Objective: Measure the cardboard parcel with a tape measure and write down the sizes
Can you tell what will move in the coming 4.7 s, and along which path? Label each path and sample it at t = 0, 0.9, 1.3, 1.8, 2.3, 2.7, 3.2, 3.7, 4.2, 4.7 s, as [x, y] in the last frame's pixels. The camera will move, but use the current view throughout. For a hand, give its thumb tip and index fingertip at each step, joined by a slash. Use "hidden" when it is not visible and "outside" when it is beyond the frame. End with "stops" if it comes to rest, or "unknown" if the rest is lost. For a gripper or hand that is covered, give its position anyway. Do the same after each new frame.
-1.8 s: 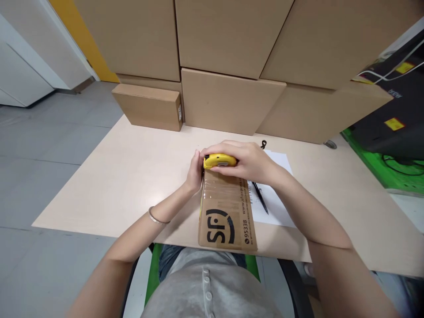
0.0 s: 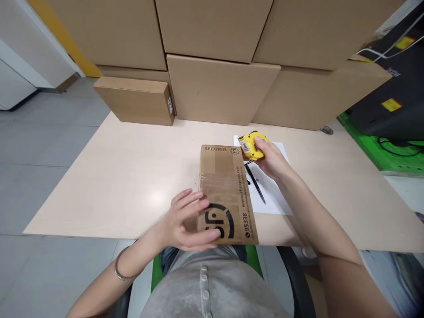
SF Express cardboard parcel: [225, 194] [218, 186] stops
yellow tape measure: [252, 145] [335, 75] [235, 162] [234, 172] stops
black pen: [255, 183] [255, 183] [255, 183] [255, 183] [274, 169] [295, 192] stops
left hand: [214, 246]/[217, 236] [189, 171]/[193, 160] [188, 172]/[191, 159] [187, 172]/[188, 161] stops
right hand: [251, 136]/[246, 141] [365, 42]/[317, 70] [224, 157]/[235, 155] [256, 158]/[263, 160] [265, 184]/[268, 193] [257, 190]/[268, 196] [256, 191]/[268, 196] stops

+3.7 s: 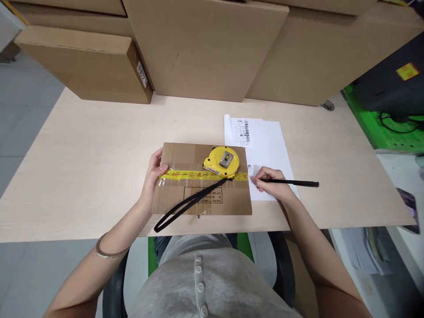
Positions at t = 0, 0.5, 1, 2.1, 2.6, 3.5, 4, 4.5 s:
yellow tape measure: [223, 162] [223, 162] [223, 162] [223, 162] [223, 162] [180, 165] [221, 168] [271, 172]
black pen: [288, 182] [287, 182] [286, 181] [287, 181] [258, 161] hidden hidden [243, 156]
left hand: [167, 164]/[168, 149] [167, 165]/[168, 149] [167, 164]/[167, 150] [167, 164]/[167, 148] [169, 163]/[165, 141] [151, 153]/[176, 154] [164, 170]/[175, 155] [164, 171]/[174, 154]
right hand: [248, 179]/[259, 183] [249, 179]/[259, 184] [249, 180]/[259, 184] [247, 180]/[259, 184] [251, 172]/[266, 186] [170, 182]/[166, 157] [213, 181]/[213, 161] [262, 184]/[271, 167]

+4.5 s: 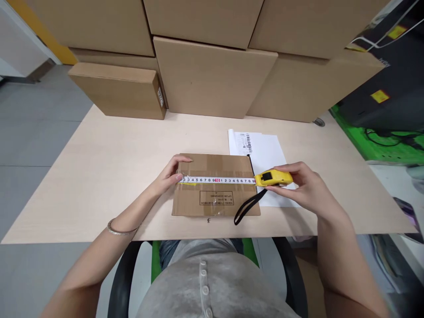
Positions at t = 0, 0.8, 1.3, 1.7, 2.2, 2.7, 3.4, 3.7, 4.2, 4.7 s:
SF Express cardboard parcel: [216, 185] [216, 186] [215, 191] [217, 184] [218, 167] [213, 173] [221, 167] [220, 167] [217, 174] [223, 189]
yellow tape measure: [274, 178] [274, 177] [202, 175] [276, 151] [291, 189] [221, 149] [282, 150] [284, 153] [244, 160] [263, 141]
left hand: [181, 176]/[188, 162] [181, 176]/[189, 161] [163, 164]/[190, 160] [157, 162]/[179, 160] [164, 167]/[171, 147] [159, 144]/[186, 145] [177, 157]/[183, 151] [176, 157]/[182, 151] [172, 181]/[184, 163] [208, 238]/[213, 217]
right hand: [268, 188]/[274, 172] [269, 187]/[271, 169] [195, 188]/[195, 176] [269, 144]/[263, 149] [291, 187]/[279, 192] [214, 170]/[207, 140] [275, 159]/[271, 144] [277, 162]/[274, 148] [239, 174]/[230, 159] [252, 149]/[257, 138]

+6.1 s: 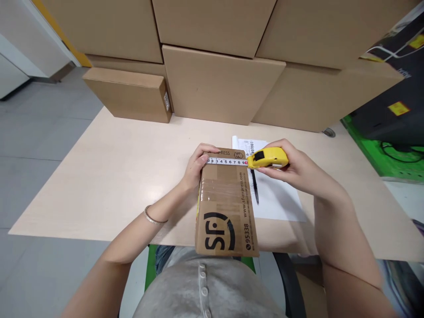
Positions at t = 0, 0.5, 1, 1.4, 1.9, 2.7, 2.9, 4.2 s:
SF Express cardboard parcel: [225, 202] [227, 202] [225, 202] [209, 205] [206, 185] stops
yellow tape measure: [268, 158] [269, 159] [266, 136] [276, 146] [291, 127] [216, 169] stops
black pen: [255, 186] [255, 186] [255, 186] [255, 186] [255, 186] [255, 186] [255, 186] [286, 193]
left hand: [208, 154]/[217, 153] [208, 153]/[218, 155] [185, 239]/[197, 182] [168, 199]/[163, 177] [174, 169]/[179, 166] [174, 169]/[179, 155] [175, 171]/[177, 149] [175, 173]/[177, 149]
right hand: [258, 169]/[261, 156] [256, 170]/[260, 159] [253, 137]/[254, 133] [267, 143]/[263, 143] [282, 120]/[281, 125] [233, 155]/[239, 148] [256, 168]/[265, 180] [251, 194]/[262, 199]

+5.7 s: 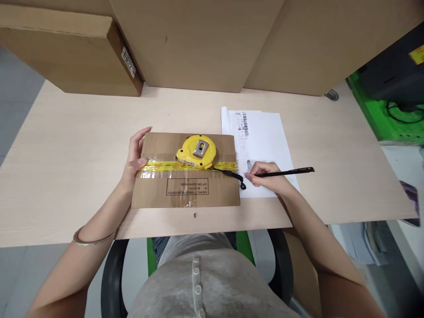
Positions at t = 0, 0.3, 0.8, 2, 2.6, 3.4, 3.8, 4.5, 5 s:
SF Express cardboard parcel: [188, 171] [188, 170] [190, 171] [197, 180] [196, 175] [196, 174] [197, 178] [191, 177] [197, 172]
yellow tape measure: [197, 152] [197, 152] [197, 152] [173, 165] [264, 164] [264, 161] [176, 165] [259, 143] [299, 188]
black pen: [282, 173] [277, 153] [251, 157] hidden [253, 173] stops
left hand: [147, 160]/[148, 130] [148, 160]/[148, 131] [149, 160]/[147, 128] [146, 166]/[164, 148] [146, 169]/[161, 148] [147, 169]/[161, 149] [137, 159]/[160, 148] [116, 148]/[158, 147] [126, 176]/[135, 157]
right hand: [242, 176]/[255, 180] [252, 162]/[263, 176] [251, 153]/[260, 166] [176, 176]/[156, 153] [263, 174]/[257, 152] [259, 172]/[257, 151] [172, 179]/[175, 165] [252, 138]/[251, 150] [286, 188]/[287, 182]

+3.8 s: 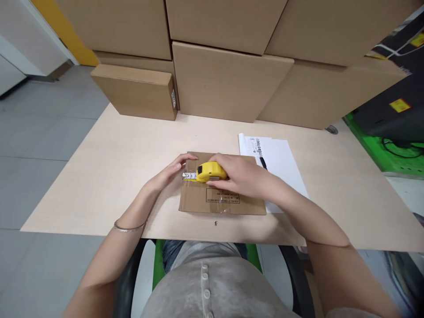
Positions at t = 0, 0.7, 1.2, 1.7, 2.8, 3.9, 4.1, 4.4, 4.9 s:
SF Express cardboard parcel: [222, 187] [218, 185] [228, 180] hidden [232, 181] [236, 190] [235, 193] [237, 192] [240, 191]
yellow tape measure: [211, 172] [278, 161] [314, 197] [194, 171] [304, 171] [249, 140] [230, 146] [249, 148] [278, 150]
left hand: [180, 166]/[194, 159] [170, 156]/[194, 159] [179, 176]/[183, 163] unknown
right hand: [209, 183]/[211, 173] [273, 156]/[271, 166] [304, 195]/[303, 193] [192, 180]/[176, 160] [294, 181]/[290, 168] [242, 155]/[242, 129] [226, 159]/[220, 136] [246, 159]/[239, 138] [274, 161]/[270, 142]

